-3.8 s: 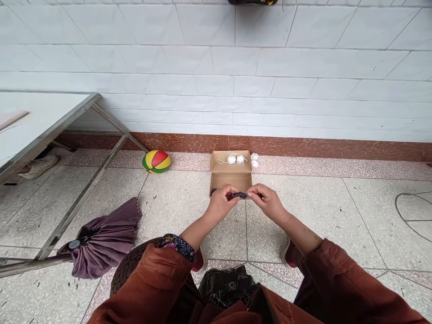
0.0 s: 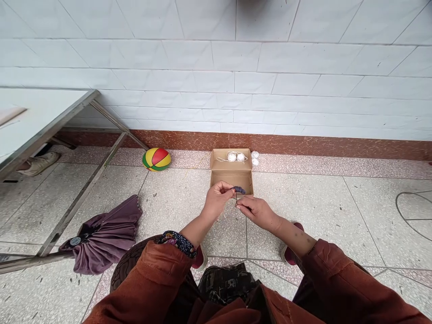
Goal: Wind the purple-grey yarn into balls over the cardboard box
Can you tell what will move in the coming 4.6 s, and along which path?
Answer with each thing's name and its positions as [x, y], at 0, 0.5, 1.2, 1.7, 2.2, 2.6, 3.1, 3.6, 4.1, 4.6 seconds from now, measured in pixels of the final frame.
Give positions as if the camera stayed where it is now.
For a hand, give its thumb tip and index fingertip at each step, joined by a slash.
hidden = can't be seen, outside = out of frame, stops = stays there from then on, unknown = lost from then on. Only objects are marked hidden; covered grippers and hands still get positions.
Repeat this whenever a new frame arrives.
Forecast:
small oblong bundle of purple-grey yarn: [239, 190] [247, 195] [249, 192] [261, 203] [261, 182] [270, 194] [255, 239] [261, 271] [258, 297] [267, 288]
left hand: [236, 191]/[232, 189] [244, 196]/[238, 193] [246, 194]/[240, 192] [257, 200]/[251, 198] [264, 184]/[257, 183] [274, 198]/[271, 190] [264, 246]/[261, 231] [269, 322]/[251, 289] [256, 312]/[247, 301] [268, 318]/[264, 288]
right hand: [238, 206]/[236, 208] [244, 198]/[241, 199] [247, 194]/[245, 195] [255, 192]/[255, 196] [264, 182]/[260, 183] [270, 196]/[264, 194] [265, 238]/[260, 238] [261, 270]/[257, 271] outside [263, 269]/[260, 271]

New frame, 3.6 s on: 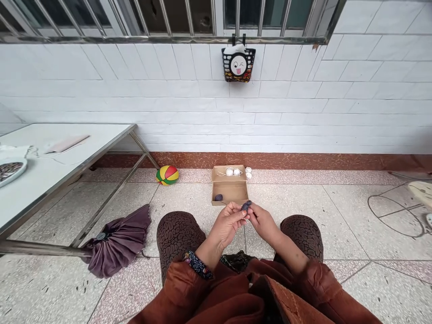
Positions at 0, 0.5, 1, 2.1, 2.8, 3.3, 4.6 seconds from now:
small oblong bundle of purple-grey yarn: [246, 206] [243, 211] [249, 215] [247, 212] [248, 212] [250, 219] [243, 211]
left hand: [247, 213]/[240, 211] [243, 217]/[238, 215] [248, 220]/[247, 211] [248, 219]/[241, 218] [250, 221]/[247, 211] [253, 225]/[250, 221] [243, 217]/[243, 212]
right hand: [247, 212]/[246, 216] [249, 232]/[245, 233] [248, 210]/[247, 214] [251, 222]/[249, 225] [252, 219]/[251, 224] [250, 209]/[250, 212] [249, 224]/[247, 227]

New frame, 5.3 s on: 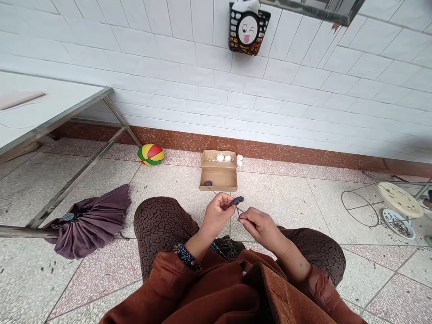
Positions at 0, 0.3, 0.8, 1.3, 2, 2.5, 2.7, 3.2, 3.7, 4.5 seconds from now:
small oblong bundle of purple-grey yarn: [237, 201] [246, 211] [237, 202] [242, 206] [243, 210] [238, 208] [243, 212] [243, 219] [232, 204] [237, 203]
left hand: [237, 207]/[234, 203] [242, 215]/[242, 211] [236, 205]/[233, 201] [240, 208]/[236, 204] [239, 209]/[236, 206] [238, 209]/[234, 207] [238, 210]/[235, 206] [240, 216]/[237, 213] [230, 204]/[227, 202] [234, 205]/[233, 199]
right hand: [242, 220]/[239, 220] [247, 199]/[244, 201] [239, 217]/[235, 218] [240, 203]/[239, 207] [239, 199]/[237, 203] [243, 205]/[239, 206] [239, 201]/[237, 204] [244, 201]/[241, 204] [237, 216]/[234, 218] [236, 214]/[233, 217]

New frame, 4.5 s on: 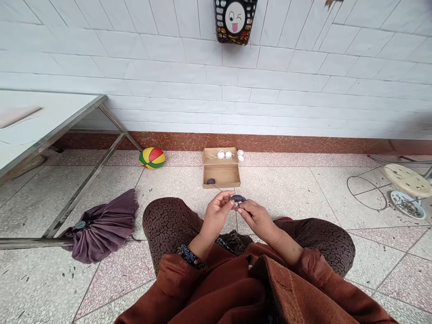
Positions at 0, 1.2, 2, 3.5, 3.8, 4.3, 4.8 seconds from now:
small oblong bundle of purple-grey yarn: [238, 198] [236, 200] [236, 202] [235, 203] [245, 211] [237, 202] [235, 202]
left hand: [236, 201]/[234, 195] [237, 205]/[238, 195] [238, 206]/[236, 197] [239, 209]/[238, 204] [245, 216]/[248, 211] [240, 207]/[238, 203] [238, 206]/[235, 204]
right hand: [239, 210]/[237, 213] [240, 207]/[238, 210] [240, 214]/[239, 218] [241, 214]/[240, 217] [244, 199]/[244, 201] [244, 209]/[242, 211] [243, 216]/[240, 218]

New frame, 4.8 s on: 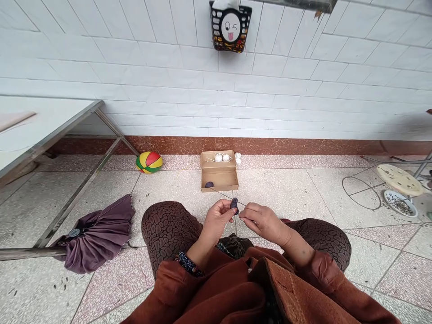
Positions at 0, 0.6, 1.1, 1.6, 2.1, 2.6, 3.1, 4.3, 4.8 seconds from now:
small oblong bundle of purple-grey yarn: [234, 204] [239, 210] [229, 201] [242, 211] [236, 206] [232, 196] [235, 196] [220, 187] [229, 193]
left hand: [238, 208]/[234, 206] [242, 215]/[240, 212] [233, 206]/[228, 204] [241, 213]/[240, 211] [236, 209]/[233, 207] [231, 200]/[228, 197] [233, 199]/[230, 195] [221, 189]/[217, 186] [227, 195]/[224, 192]
right hand: [243, 218]/[239, 220] [241, 203]/[241, 206] [243, 221]/[240, 222] [243, 201]/[241, 204] [241, 221]/[239, 223] [235, 202]/[234, 206] [235, 185]/[234, 188] [227, 196]/[225, 198] [230, 198]/[228, 200]

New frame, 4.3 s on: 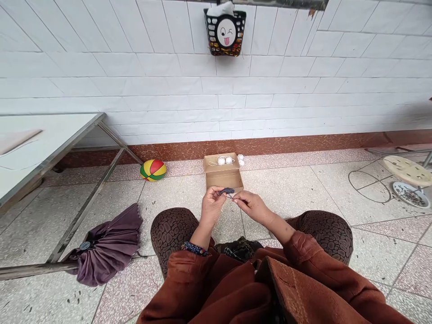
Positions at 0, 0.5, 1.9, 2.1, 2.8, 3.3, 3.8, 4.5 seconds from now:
small oblong bundle of purple-grey yarn: [227, 191] [236, 196] [248, 208] [241, 204] [245, 207] [244, 208] [240, 203] [244, 209]
left hand: [228, 194]/[224, 190] [236, 199]/[232, 196] [247, 212]/[239, 199] [242, 206]/[233, 198] [244, 210]/[237, 194] [243, 211]/[239, 208] [241, 207]/[233, 207] [245, 209]/[242, 206]
right hand: [235, 200]/[233, 202] [238, 201]/[236, 204] [243, 197]/[242, 200] [240, 209]/[238, 211] [243, 204]/[241, 206] [244, 203]/[241, 204] [243, 208]/[240, 210] [246, 205]/[242, 206]

